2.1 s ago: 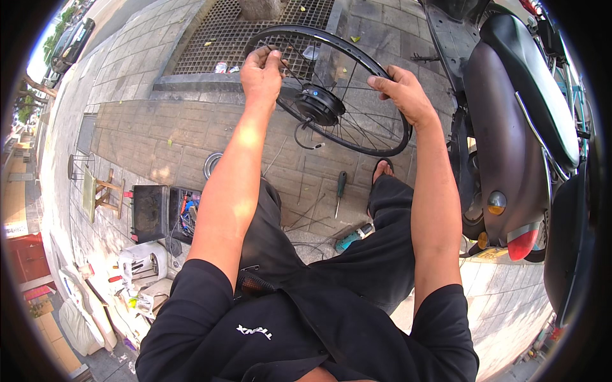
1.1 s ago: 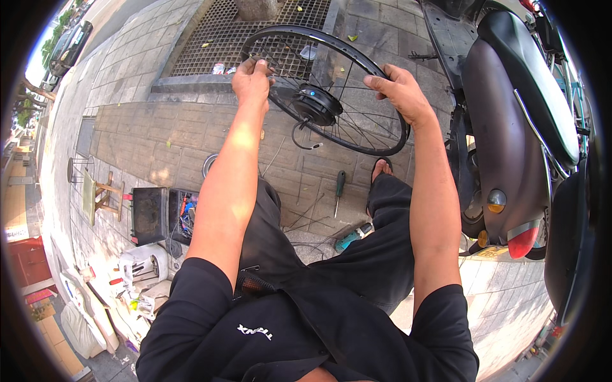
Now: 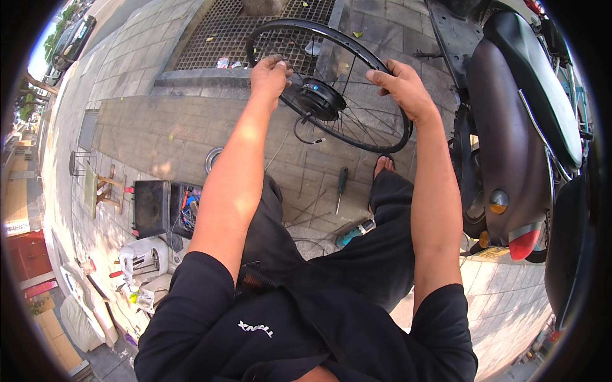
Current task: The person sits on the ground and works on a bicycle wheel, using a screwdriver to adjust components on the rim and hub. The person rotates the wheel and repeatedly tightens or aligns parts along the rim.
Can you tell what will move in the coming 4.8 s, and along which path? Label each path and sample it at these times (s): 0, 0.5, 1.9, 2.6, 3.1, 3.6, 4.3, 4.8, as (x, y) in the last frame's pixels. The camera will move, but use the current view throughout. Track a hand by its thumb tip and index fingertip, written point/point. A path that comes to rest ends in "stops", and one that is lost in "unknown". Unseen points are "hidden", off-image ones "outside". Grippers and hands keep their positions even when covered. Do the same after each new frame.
left hand: (284, 64)/(282, 58) (298, 100)/(304, 81) (293, 76)/(295, 75) (296, 77)/(297, 82) (309, 95)/(308, 84) (310, 125)/(317, 91) (306, 124)/(317, 90) (297, 124)/(307, 90)
right hand: (369, 74)/(374, 77) (365, 78)/(371, 77) (363, 75)/(369, 77) (377, 70)/(378, 73) (378, 64)/(381, 67) (388, 54)/(381, 63) (389, 50)/(380, 61) (378, 55)/(373, 70)

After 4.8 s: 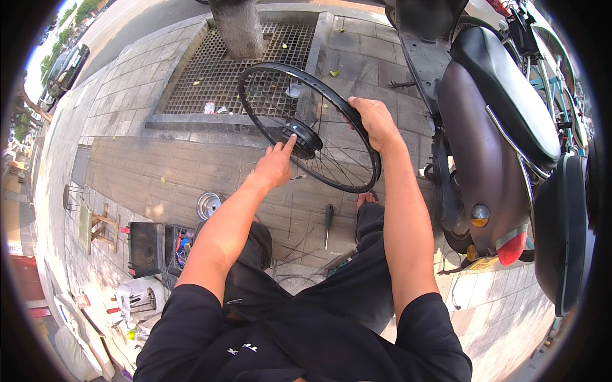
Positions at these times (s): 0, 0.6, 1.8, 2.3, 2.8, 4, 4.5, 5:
black bicycle wheel with hub motor: (309, 130) (310, 133) (311, 132) (312, 132) (313, 130) stops
thin metal spoke: hidden hidden hidden hidden (295, 123) (289, 101) (297, 108) (297, 102)
left hand: (282, 168)/(290, 135) (287, 165)/(296, 138) (287, 125)/(284, 137) (286, 113)/(284, 118) (288, 108)/(289, 111) (289, 101)/(289, 104) (299, 108)/(298, 111) (297, 109)/(298, 109)
right hand: (351, 99)/(347, 114) (353, 97)/(351, 113) (363, 103)/(359, 118) (368, 103)/(362, 119) (379, 98)/(374, 112) (376, 80)/(371, 92) (391, 86)/(386, 99) (383, 86)/(377, 99)

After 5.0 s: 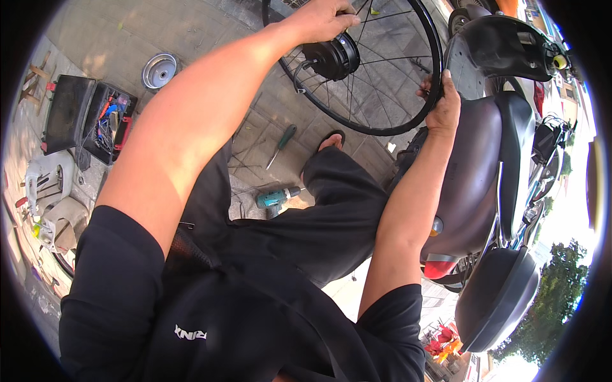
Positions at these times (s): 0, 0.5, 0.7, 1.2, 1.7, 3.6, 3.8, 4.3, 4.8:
black bicycle wheel with hub motor: (348, 52) (359, 44) (361, 44) (366, 42) (364, 41) (359, 39) (356, 38) (352, 36) (357, 38)
thin metal spoke: (358, 13) (374, 47) (375, 48) (384, 51) (381, 48) (378, 42) (380, 42) (366, 33) (368, 30)
left hand: (353, 19)/(351, 20) (363, 47)/(365, 42) (364, 48)/(366, 44) (379, 49)/(370, 43) (378, 45)/(369, 41) (377, 43)/(376, 40) (377, 38)/(377, 36) (360, 31)/(360, 23) (363, 32)/(365, 21)
right hand: (446, 71)/(430, 74) (424, 56)/(404, 66) (417, 50)/(397, 64) (419, 46)/(399, 66) (416, 42)/(398, 62) (398, 53)/(399, 55) (398, 48)/(402, 52) (397, 45)/(400, 54) (394, 48)/(397, 54)

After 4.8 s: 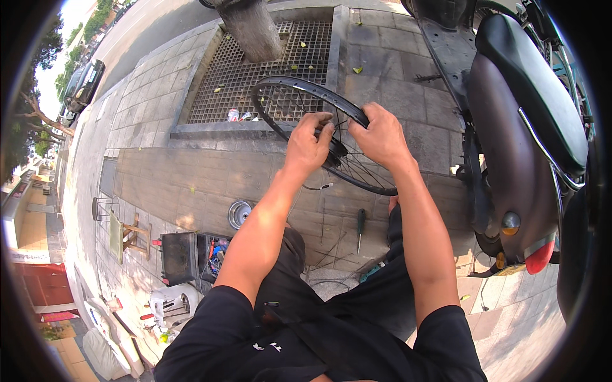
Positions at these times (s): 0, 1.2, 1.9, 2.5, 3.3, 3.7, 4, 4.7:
thin metal spoke: (334, 120) (302, 118) hidden hidden hidden hidden hidden hidden
left hand: (331, 126)/(327, 115) (294, 110)/(295, 102) (315, 104)/(325, 106) (305, 107)/(315, 112) (299, 103)/(314, 109) (298, 103)/(312, 108) (296, 100)/(312, 106) (281, 98)/(305, 104)
right hand: (353, 121)/(363, 120) (358, 123)/(368, 125) (359, 135)/(366, 133) (350, 147)/(357, 145) (346, 152)/(355, 148) (345, 149)/(354, 145) stops

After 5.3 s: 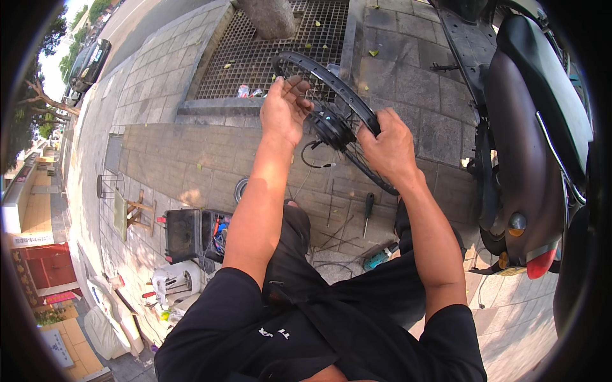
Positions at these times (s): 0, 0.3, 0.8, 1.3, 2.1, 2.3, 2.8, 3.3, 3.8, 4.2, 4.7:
left hand: (279, 79)/(299, 79) (278, 80)/(296, 79) (278, 80)/(296, 80) (280, 80)/(298, 80) (285, 80)/(301, 80) (286, 80)/(300, 81) (288, 80)/(301, 81) (305, 82)/(312, 83) (344, 111)/(345, 101) (357, 124)/(354, 106) (331, 100)/(333, 94)

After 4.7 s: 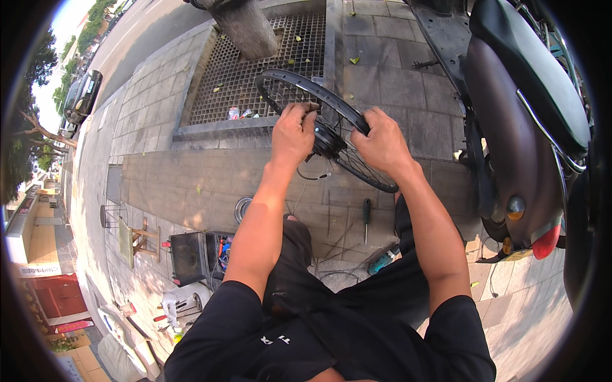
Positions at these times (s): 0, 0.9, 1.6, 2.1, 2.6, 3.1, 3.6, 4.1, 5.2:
left hand: (313, 114)/(314, 108) (283, 99)/(280, 96) (327, 106)/(328, 96) (325, 103)/(325, 93) (316, 98)/(317, 92) (304, 92)/(309, 94) (302, 95)/(313, 92) (314, 102)/(314, 92) (307, 124)/(314, 113)
right hand: (358, 131)/(363, 126) (365, 139)/(369, 127) (366, 136)/(367, 122) (363, 132)/(363, 116) (356, 127)/(358, 106) (354, 123)/(353, 103) (358, 121)/(355, 104) (357, 122)/(354, 104) (369, 117)/(365, 96)

